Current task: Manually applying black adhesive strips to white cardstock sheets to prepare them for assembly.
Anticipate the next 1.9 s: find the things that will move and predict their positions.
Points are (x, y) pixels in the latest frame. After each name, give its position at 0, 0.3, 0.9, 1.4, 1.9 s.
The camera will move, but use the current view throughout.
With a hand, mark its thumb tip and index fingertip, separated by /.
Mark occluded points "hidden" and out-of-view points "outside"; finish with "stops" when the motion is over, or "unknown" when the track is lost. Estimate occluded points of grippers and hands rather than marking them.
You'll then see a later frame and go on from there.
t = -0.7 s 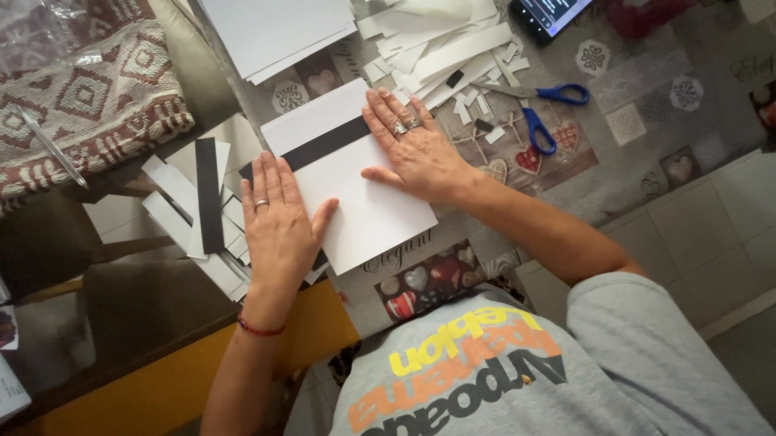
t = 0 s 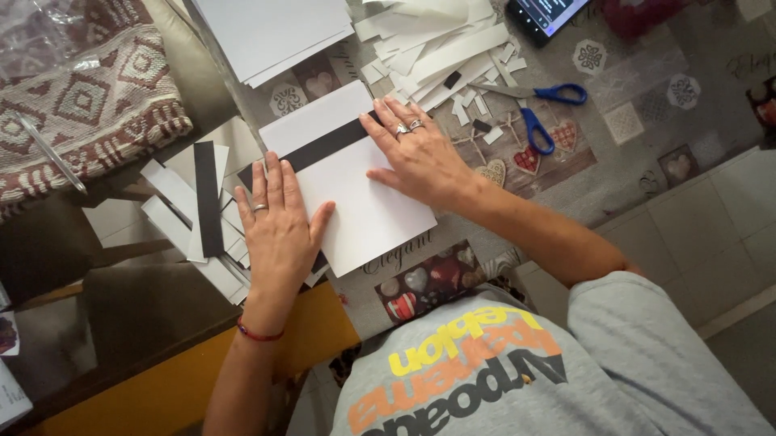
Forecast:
right hand: (368, 174)/(362, 117) (364, 165)/(359, 112) (367, 106)/(362, 68) (343, 93)/(338, 80) (349, 84)/(346, 87)

